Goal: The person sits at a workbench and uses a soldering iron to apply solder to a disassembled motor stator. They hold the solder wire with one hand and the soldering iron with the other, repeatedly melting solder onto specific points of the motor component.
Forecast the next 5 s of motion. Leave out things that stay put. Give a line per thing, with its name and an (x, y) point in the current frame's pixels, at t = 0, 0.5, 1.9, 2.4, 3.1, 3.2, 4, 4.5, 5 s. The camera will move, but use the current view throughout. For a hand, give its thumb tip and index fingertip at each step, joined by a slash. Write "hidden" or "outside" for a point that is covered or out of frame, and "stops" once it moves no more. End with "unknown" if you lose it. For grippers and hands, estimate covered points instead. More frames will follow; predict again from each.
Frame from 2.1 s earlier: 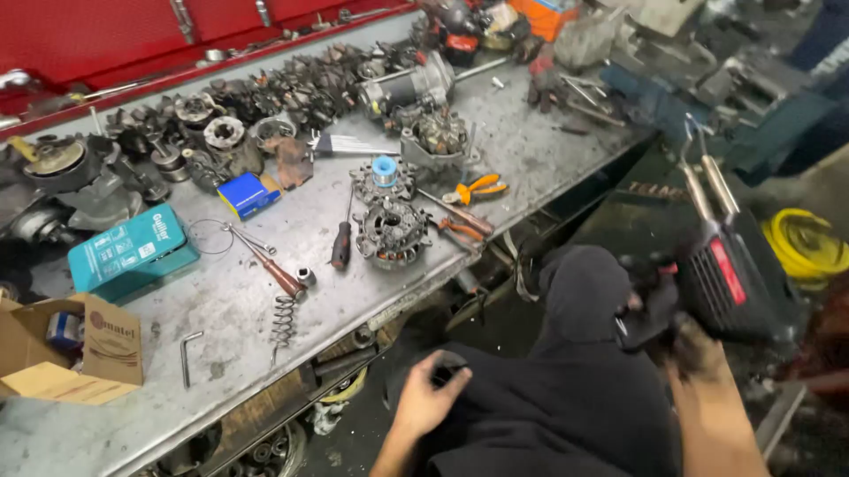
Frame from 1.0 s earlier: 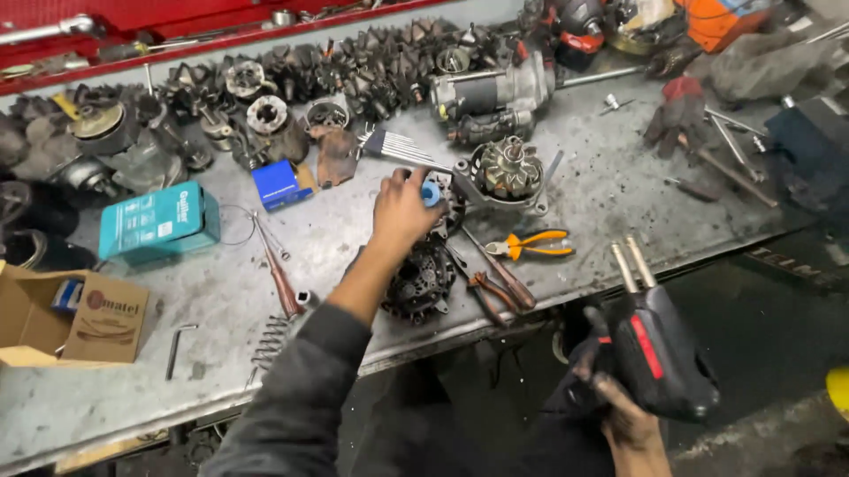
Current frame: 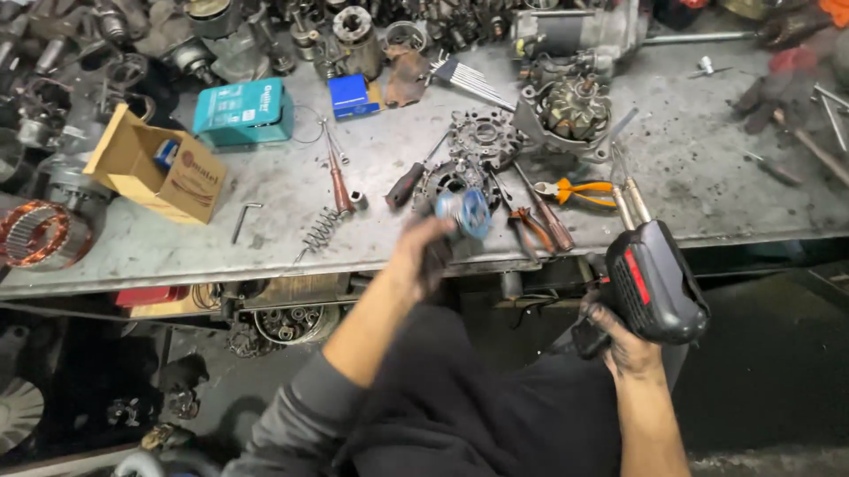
black soldering gun with red label: (650, 282) (621, 294) (613, 288) (567, 274) (590, 273) (596, 274) (620, 286) stops
blue spool of solder wire: (463, 213) (515, 330) (466, 383) (434, 418) hidden hidden (361, 274) (379, 289) (401, 304)
dark round motor stator assembly: (454, 188) (454, 188) (454, 188) (454, 188) (447, 206) (451, 203) (418, 215) stops
left hand: (451, 221)/(456, 199) (534, 353)/(520, 300) (481, 393)/(497, 380) (462, 394)/(462, 394) (473, 245)/(403, 209) (477, 241)/(398, 204) (372, 242)/(363, 233) (338, 253)/(371, 269) (387, 271)/(395, 294)
right hand: (591, 311)/(606, 284) (551, 321)/(575, 263) (538, 299)/(565, 272) (495, 312)/(511, 272) (550, 317)/(548, 264) (554, 315)/(551, 274) (602, 330)/(576, 301) (605, 324)/(580, 294) (598, 334)/(581, 290)

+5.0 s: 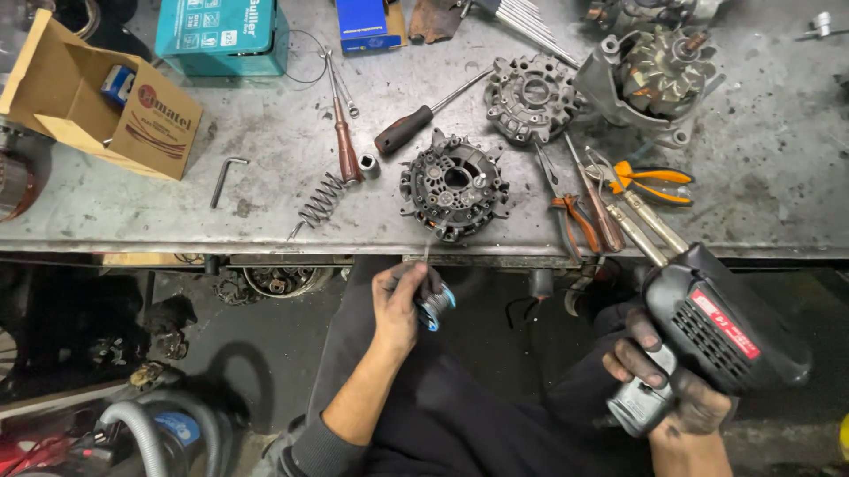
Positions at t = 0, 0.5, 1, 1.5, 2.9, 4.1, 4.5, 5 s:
black soldering gun with red label: (716, 325) (732, 336) (736, 343) (735, 342) (649, 334) (637, 331) stops
blue spool of solder wire: (436, 303) (451, 322) (466, 339) (479, 355) (433, 285) hidden hidden hidden
left hand: (420, 261)/(429, 289) (516, 371)/(521, 352) (533, 346)/(556, 305) (516, 335)/(517, 314) (438, 248)/(436, 249) (450, 239)/(450, 230) (456, 234)/(448, 223) (456, 234)/(450, 224)
right hand: (687, 387)/(664, 319) (701, 401)/(680, 325) (699, 407)/(683, 319) (699, 407)/(682, 324) (631, 403)/(596, 321) (626, 396)/(592, 317) (622, 392)/(591, 316) (617, 393)/(590, 318)

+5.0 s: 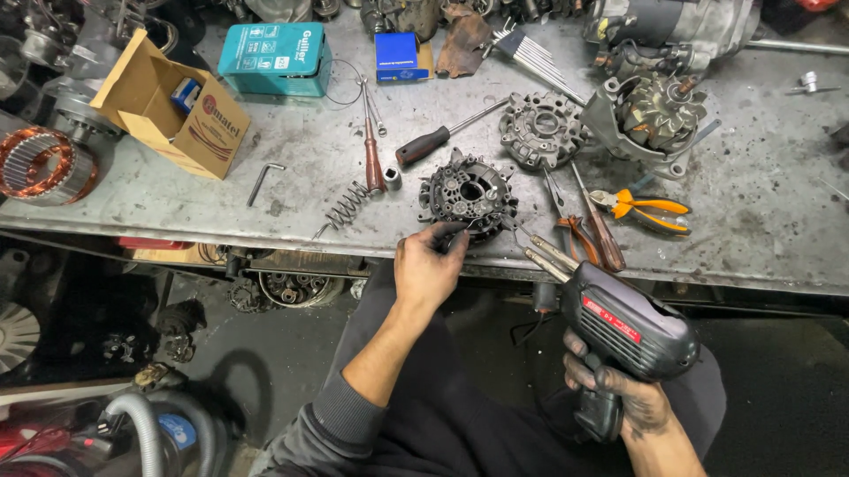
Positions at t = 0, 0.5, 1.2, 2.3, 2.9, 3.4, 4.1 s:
black soldering gun with red label: (624, 325) (625, 325) (624, 327) (626, 327) (642, 326) (642, 329) (633, 326)
blue spool of solder wire: hidden hidden hidden (452, 280) (453, 279) (452, 279) (438, 251)
right hand: (605, 381)/(583, 317) (605, 382)/(584, 310) (602, 387)/(585, 306) (609, 385)/(582, 316) (640, 387)/(597, 318) (640, 390)/(593, 323) (614, 379)/(594, 313)

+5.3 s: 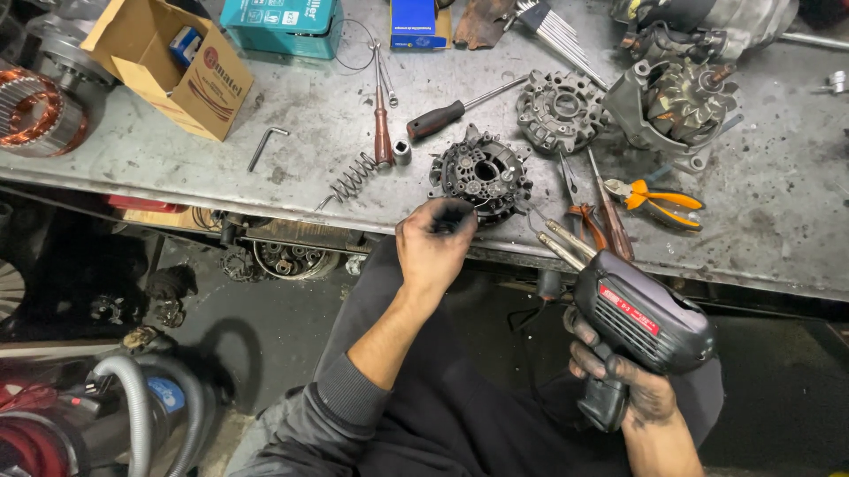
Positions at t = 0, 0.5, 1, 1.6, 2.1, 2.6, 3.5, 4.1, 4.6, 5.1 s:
left hand: (470, 214)/(466, 204) (471, 214)/(466, 210) (474, 214)/(470, 209) (473, 214)/(469, 207) (477, 215)/(472, 207) (478, 218)/(468, 210) (474, 208)/(454, 183) (478, 210)/(455, 192) (478, 207)/(456, 196) (482, 209)/(459, 201)
right hand: (616, 369)/(592, 301) (607, 371)/(598, 282) (607, 375)/(601, 277) (607, 377)/(603, 279) (605, 374)/(603, 277) (610, 376)/(604, 278) (614, 372)/(599, 289) (608, 373)/(606, 282) (619, 376)/(604, 290) (615, 382)/(610, 278)

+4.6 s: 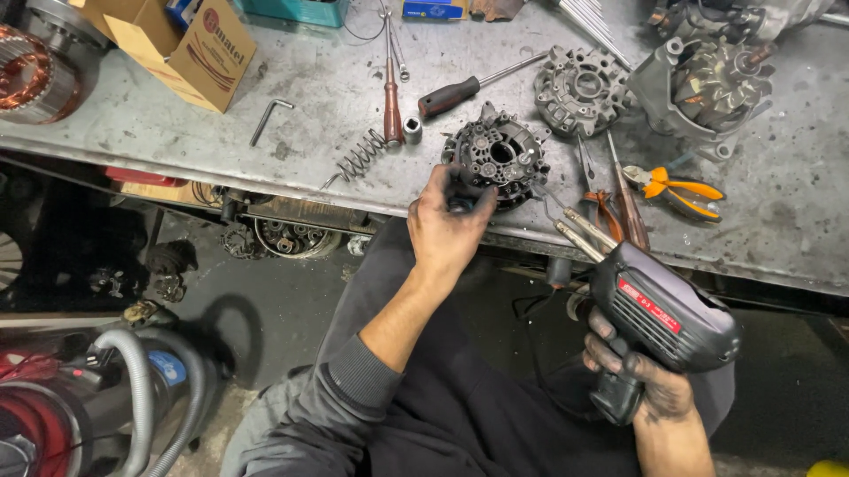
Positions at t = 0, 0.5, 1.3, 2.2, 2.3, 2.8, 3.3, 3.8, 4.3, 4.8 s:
right hand: (632, 369)/(618, 280) (629, 376)/(626, 269) (626, 374)/(625, 271) (630, 369)/(613, 291) (632, 368)/(612, 295) (634, 370)/(619, 280) (631, 373)/(618, 283) (628, 373)/(620, 278) (628, 371)/(620, 276) (639, 375)/(614, 298)

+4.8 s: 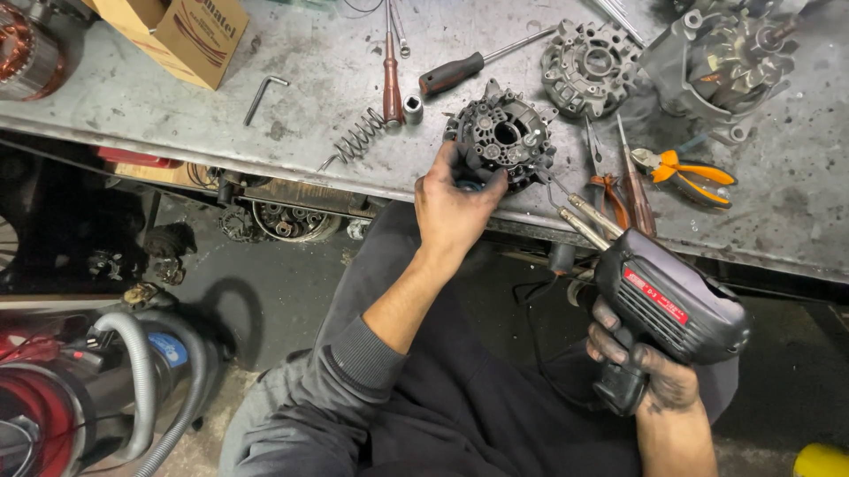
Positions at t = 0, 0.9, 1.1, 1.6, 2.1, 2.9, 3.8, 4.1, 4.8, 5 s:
black soldering gun with red label: (665, 299) (663, 301) (664, 301) (663, 301) (664, 300) (665, 301) (762, 308) (754, 292) (699, 286) (689, 289)
dark round motor stator assembly: (500, 139) (499, 139) (499, 140) (499, 141) (500, 140) (501, 141) (517, 115) stops
left hand: (501, 171)/(475, 159) (504, 173)/(477, 167) (501, 171)/(476, 166) (504, 172)/(479, 165) (506, 172)/(479, 165) (509, 171)/(482, 158) (463, 193)/(460, 143) (469, 176)/(482, 161) (462, 165)/(455, 147) (475, 182)/(477, 168)
right hand: (644, 361)/(619, 283) (631, 361)/(627, 261) (633, 363)/(628, 261) (632, 363)/(629, 265) (637, 358)/(624, 274) (635, 362)/(629, 263) (726, 351)/(712, 297) (719, 334)/(690, 285) (652, 321)/(646, 278) (643, 325)/(635, 279)

